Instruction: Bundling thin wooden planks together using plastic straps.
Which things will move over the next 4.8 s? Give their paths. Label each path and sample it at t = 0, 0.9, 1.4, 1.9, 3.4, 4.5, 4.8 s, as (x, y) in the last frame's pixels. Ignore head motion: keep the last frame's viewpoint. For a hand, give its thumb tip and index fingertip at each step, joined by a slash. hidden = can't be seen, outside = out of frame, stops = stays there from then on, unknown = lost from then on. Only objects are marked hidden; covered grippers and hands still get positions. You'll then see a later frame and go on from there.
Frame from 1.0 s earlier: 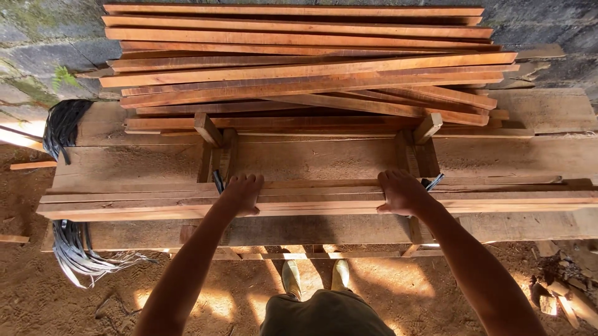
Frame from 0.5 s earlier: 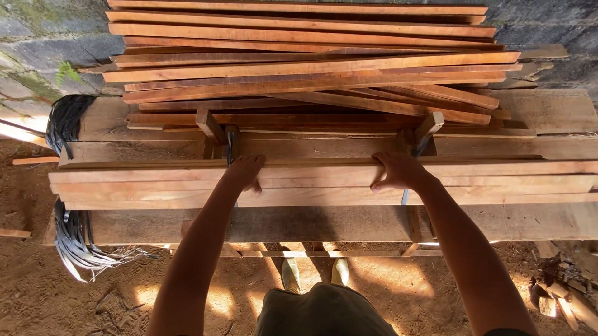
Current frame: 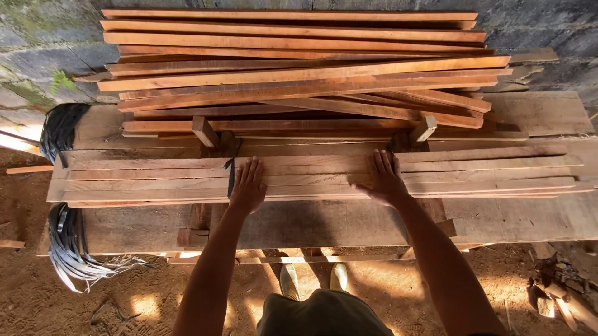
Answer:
strapped bundle of wooden planks: (320, 177) (314, 179) (306, 171) (309, 188) outside outside outside
left hand: (260, 186)/(261, 162) (281, 210)/(283, 218) (262, 180)/(263, 191) (256, 205)/(265, 204) (549, 190)/(506, 169) (582, 166)/(541, 168) (560, 174)/(523, 176)
right hand: (353, 187)/(367, 155) (343, 157)/(347, 154) (337, 142)/(353, 152) (345, 165)/(376, 174) outside outside outside

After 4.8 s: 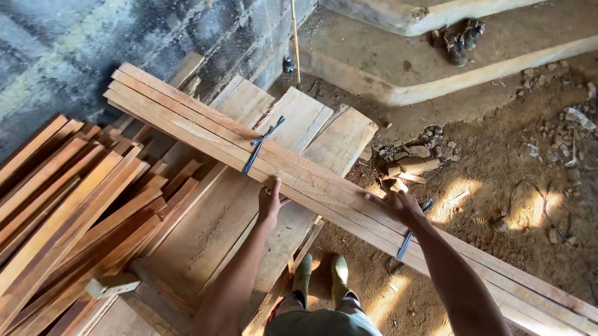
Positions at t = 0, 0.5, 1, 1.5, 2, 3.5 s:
strapped bundle of wooden planks: (327, 194) (330, 184) (327, 181) (320, 181) (330, 195) (330, 195)
left hand: (278, 177)/(273, 185) (295, 175)/(273, 168) (295, 178)/(270, 163) (275, 177)/(258, 161) (269, 190)/(261, 174) outside
right hand: (362, 195)/(388, 217) (364, 190)/(380, 211) (352, 179)/(372, 205) (350, 179)/(363, 193) (317, 173)/(328, 159) outside

